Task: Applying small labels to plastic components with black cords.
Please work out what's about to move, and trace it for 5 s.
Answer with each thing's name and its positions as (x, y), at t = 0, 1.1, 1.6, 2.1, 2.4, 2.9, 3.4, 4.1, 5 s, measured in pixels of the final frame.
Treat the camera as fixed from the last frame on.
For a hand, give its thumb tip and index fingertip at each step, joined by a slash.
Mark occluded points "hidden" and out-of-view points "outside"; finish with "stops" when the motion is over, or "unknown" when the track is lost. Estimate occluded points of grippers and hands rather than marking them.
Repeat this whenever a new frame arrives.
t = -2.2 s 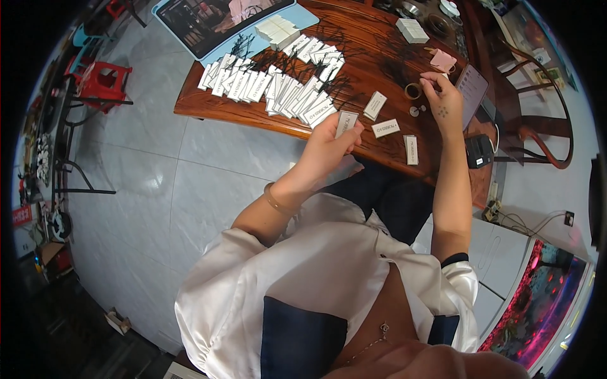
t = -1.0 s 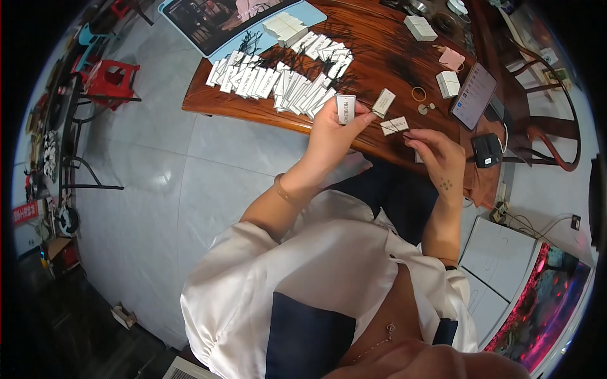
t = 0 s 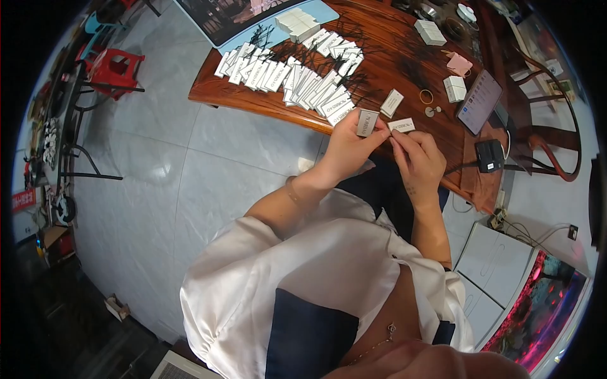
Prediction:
white printed paper tag: (366, 122) (383, 127) (384, 125) (391, 138) (392, 143) (390, 144) (384, 143) (384, 141) (378, 144)
left hand: (385, 132)/(380, 125) (381, 133)/(384, 127) (379, 130)/(380, 122) (386, 142)/(386, 145) (390, 147)/(390, 154) (390, 147)/(396, 137) (390, 150)/(391, 140) (387, 146)/(388, 139) (386, 146)/(387, 141)
right hand: (393, 142)/(397, 131) (386, 133)/(391, 132) (389, 133)/(394, 129) (407, 128)/(402, 124) (406, 127)/(401, 124) (408, 132)/(409, 124) (400, 144)/(403, 134) (396, 141)/(398, 134) (396, 145)/(399, 140)

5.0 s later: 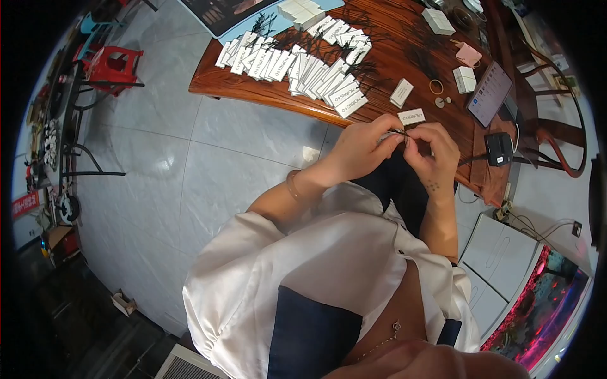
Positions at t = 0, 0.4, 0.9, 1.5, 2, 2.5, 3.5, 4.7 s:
white printed paper tag: (389, 135) (394, 137) (395, 135) (398, 137) (396, 138) (396, 138) hidden (406, 145)
thin black cord: (401, 134) (421, 135) (422, 132) (428, 134) (430, 134) (432, 136) hidden (421, 149)
left hand: (397, 138)/(398, 133) (398, 140)/(399, 136) (400, 138)/(400, 131) (405, 145)/(403, 134) (406, 146)/(404, 135) (406, 147)/(405, 134) (417, 184)/(426, 165) (414, 151)/(418, 151)
right hand: (407, 137)/(411, 132) (430, 135)/(428, 130) (425, 133)/(418, 125) (455, 134)/(448, 124) (420, 136)/(415, 128) (418, 138)/(414, 130) (441, 158)/(430, 147) (447, 149)/(429, 144)

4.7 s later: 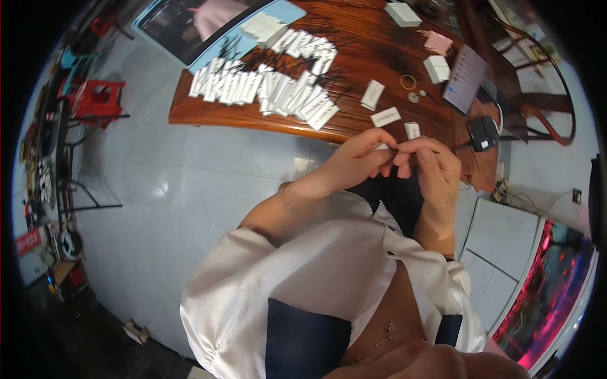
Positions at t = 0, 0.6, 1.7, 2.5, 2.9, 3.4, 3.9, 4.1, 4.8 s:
white printed paper tag: (382, 148) (377, 146) hidden (385, 160) (379, 174) (383, 162) (387, 150) stops
thin black cord: (396, 150) (404, 129) (384, 156) (390, 155) (393, 161) (386, 146) (405, 140) (404, 136) (400, 138)
left hand: (391, 153)/(396, 152) (381, 147)/(388, 149) (389, 161)/(393, 147) (384, 148)/(386, 145) (387, 158)/(391, 159) (380, 144)/(385, 143) (384, 142)/(393, 142) stops
right hand: (423, 146)/(403, 145) (408, 133)/(392, 124) (394, 158)/(395, 151) (392, 158)/(396, 151) (395, 164)/(399, 155) (389, 154)/(397, 147) (414, 135)/(419, 132) (413, 133)/(416, 130) (411, 134)/(410, 131)

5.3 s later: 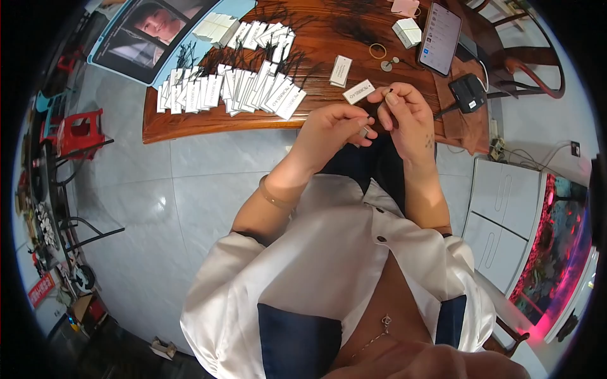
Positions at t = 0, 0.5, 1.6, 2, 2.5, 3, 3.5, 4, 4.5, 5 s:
white printed paper tag: (363, 132) hidden hidden (292, 100) stops
white printed paper tag: (358, 92) (358, 92) (355, 94) (350, 98) (347, 113) (345, 127) (345, 114) (356, 121) (344, 118) (352, 123)
white printed paper tag: (340, 70) (340, 70) (340, 70) (341, 69) (330, 109) (316, 102) (321, 111) (328, 110) (340, 114) (350, 120)
thin black cord: (378, 107) (377, 111) (329, 81) (311, 71) stops
left hand: (362, 118)/(369, 118) (361, 122)/(364, 125) (311, 104)/(311, 98) (339, 119)/(342, 111) (330, 97)/(345, 93) (310, 90)/(325, 82) (344, 110)/(343, 109) (343, 108)/(342, 100) (347, 108)/(358, 105) (354, 116)/(365, 115)
right hand: (392, 94)/(386, 91) (371, 117)/(368, 117) (363, 97)/(370, 79) (342, 84)/(349, 53) (345, 128)/(346, 88) (358, 130)/(354, 115) (354, 138)/(348, 115) (357, 136)/(359, 98) (345, 136)/(345, 97) (349, 138)/(351, 98)

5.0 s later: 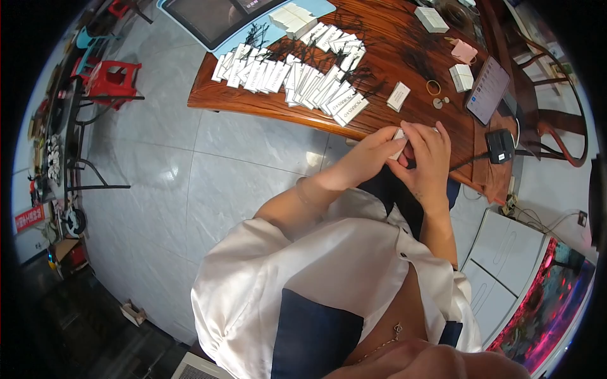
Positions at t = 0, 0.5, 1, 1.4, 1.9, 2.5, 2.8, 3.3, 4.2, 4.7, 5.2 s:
white printed paper tag: (398, 145) (397, 143) (382, 133) (385, 129) (382, 129) (373, 112) (373, 117) (380, 123) (394, 122) (398, 120) (406, 138)
white printed paper tag: (398, 142) (398, 142) (383, 132) (386, 128) (382, 128) (374, 111) (373, 116) (380, 122) (394, 122) (398, 120) (407, 138)
thin black cord: hidden hidden hidden (453, 73) (462, 78) (437, 138) (433, 137) (404, 135) (398, 122) (406, 126) (413, 130)
left hand: (402, 139)/(411, 142) (394, 130)/(410, 139) (385, 134)/(395, 134) (388, 136)/(395, 136) (392, 136)/(396, 134) (397, 120)/(389, 107) (396, 127)/(388, 118) (399, 135)/(393, 128) (395, 130)/(397, 122) (391, 128)/(395, 117) (401, 140)/(404, 143)
right hand: (392, 158)/(405, 123) (392, 161)/(409, 117) (400, 154)/(414, 114) (450, 80)/(452, 77) (470, 89)/(475, 89) (447, 145)/(449, 141) (440, 147)/(446, 133) (405, 145)/(411, 135) (401, 128)/(403, 125) (406, 128)/(409, 124) (420, 122)/(416, 120)

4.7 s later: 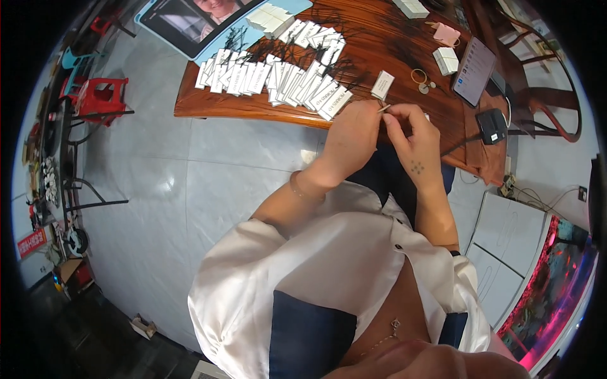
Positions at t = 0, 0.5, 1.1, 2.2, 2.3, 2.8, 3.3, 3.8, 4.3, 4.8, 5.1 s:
white printed paper tag: (384, 109) (394, 127) (385, 131) (383, 144) (383, 140) (386, 137) (384, 138) (378, 134) (382, 125) (384, 129) (380, 130)
white printed paper tag: (384, 109) (394, 127) (385, 131) (383, 144) (383, 140) (386, 137) (384, 138) (378, 134) (382, 125) (384, 129) (380, 130)
thin black cord: (392, 114) (400, 118) (405, 122) (405, 145) (412, 147) (411, 145) (401, 136) (403, 130) (393, 126) (401, 126) (404, 121)
left hand: (378, 118)/(381, 107) (388, 129)/(392, 132) (385, 123)/(397, 119) (383, 145)/(388, 124) (384, 142)/(391, 124) (386, 137)/(391, 130) (389, 138)/(393, 130) (386, 135)/(385, 127) (384, 129)/(381, 116) (387, 132)/(385, 120) (385, 131)/(383, 122)
right hand: (392, 116)/(396, 112) (407, 109)/(403, 107) (411, 120)/(418, 99) (402, 136)/(403, 122) (403, 139)/(406, 126) (405, 146)/(407, 129) (403, 140)/(406, 126) (408, 132)/(408, 115) (399, 128)/(398, 121) (400, 128)/(407, 115) (417, 114)/(425, 104)

